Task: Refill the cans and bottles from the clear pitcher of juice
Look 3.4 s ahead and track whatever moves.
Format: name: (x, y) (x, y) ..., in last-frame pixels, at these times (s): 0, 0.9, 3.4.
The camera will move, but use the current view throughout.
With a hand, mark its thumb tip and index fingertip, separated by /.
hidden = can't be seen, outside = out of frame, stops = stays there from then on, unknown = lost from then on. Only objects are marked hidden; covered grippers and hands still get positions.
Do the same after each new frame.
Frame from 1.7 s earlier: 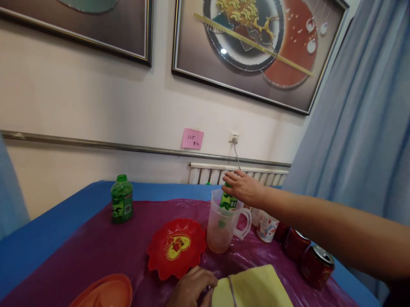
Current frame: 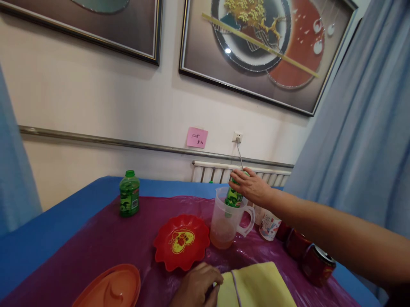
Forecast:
green plastic bottle: (234, 194) (243, 238) (115, 204)
clear bottle with red fruit label: (270, 224) (270, 224) (273, 244)
white bottle cap: hidden (285, 207) (281, 216)
left hand: (216, 287)/(223, 290) outside/(223, 301) (245, 269)/(246, 237)
right hand: (238, 186)/(230, 183) (245, 266)/(245, 241) (271, 262)/(265, 239)

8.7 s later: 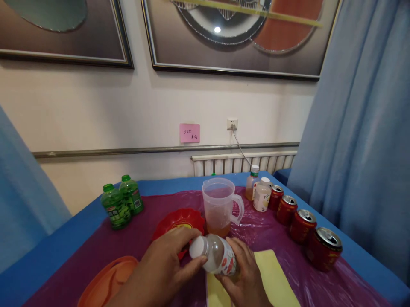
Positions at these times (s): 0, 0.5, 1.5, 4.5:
clear bottle with red fruit label: (218, 255) (218, 263) (220, 269) (98, 228)
clear bottle with white and yellow label: (261, 195) (261, 195) (261, 195) (237, 245)
white bottle cap: (198, 247) (198, 253) hidden (86, 208)
white bottle cap: (265, 181) (265, 181) (265, 181) (239, 212)
left hand: (202, 258)/(204, 242) (197, 263)/(210, 246) (222, 293)/(229, 247) (192, 276)/(195, 241)
right hand: (220, 269)/(228, 241) (218, 280)/(224, 245) (214, 285)/(221, 249) (241, 275)/(234, 235)

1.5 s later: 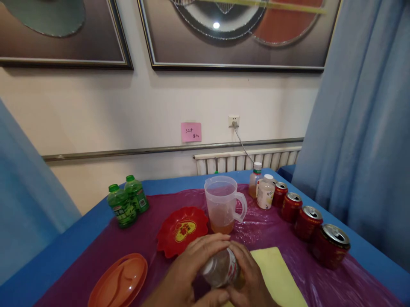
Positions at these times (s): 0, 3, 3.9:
clear bottle with red fruit label: (221, 267) (102, 228) (102, 228)
clear bottle with white and yellow label: (265, 193) (241, 242) (228, 277)
white bottle cap: (268, 177) (241, 210) (224, 254)
left hand: (225, 289)/(231, 244) (196, 272)/(197, 239) (234, 282)/(231, 244)
right hand: (218, 281)/(225, 246) (245, 272)/(237, 232) outside/(221, 264)

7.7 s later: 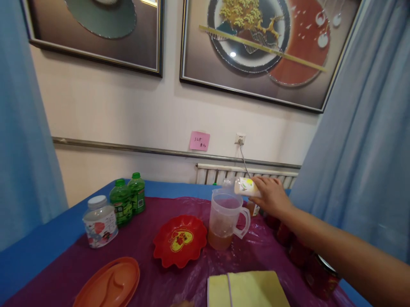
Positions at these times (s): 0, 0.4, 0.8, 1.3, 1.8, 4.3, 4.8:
clear bottle with white and yellow label: (246, 187) (231, 231) (208, 256) (210, 254) (208, 270) (76, 245) (76, 245)
juice bottle with green neck band: (254, 207) (254, 207) (254, 207) (254, 207) (254, 207) (256, 198) (262, 200)
white bottle cap: hidden (184, 257) (202, 240) (203, 242) (211, 254) (72, 218) (72, 218)
right hand: (253, 193)/(250, 179) (230, 247)/(234, 222) (210, 281)/(216, 246) (213, 269)/(225, 241) (205, 293)/(213, 254) (251, 204)/(260, 202) (255, 203)/(262, 205)

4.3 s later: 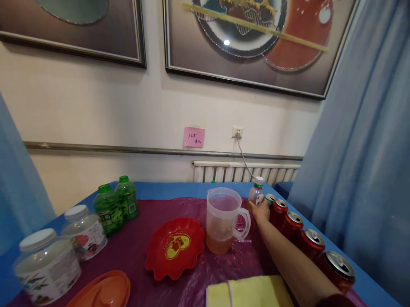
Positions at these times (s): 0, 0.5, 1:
juice bottle with green neck band: (256, 195) (262, 198) (252, 296)
right hand: (251, 202)/(261, 199) (255, 201)/(263, 203) outside/(233, 279)

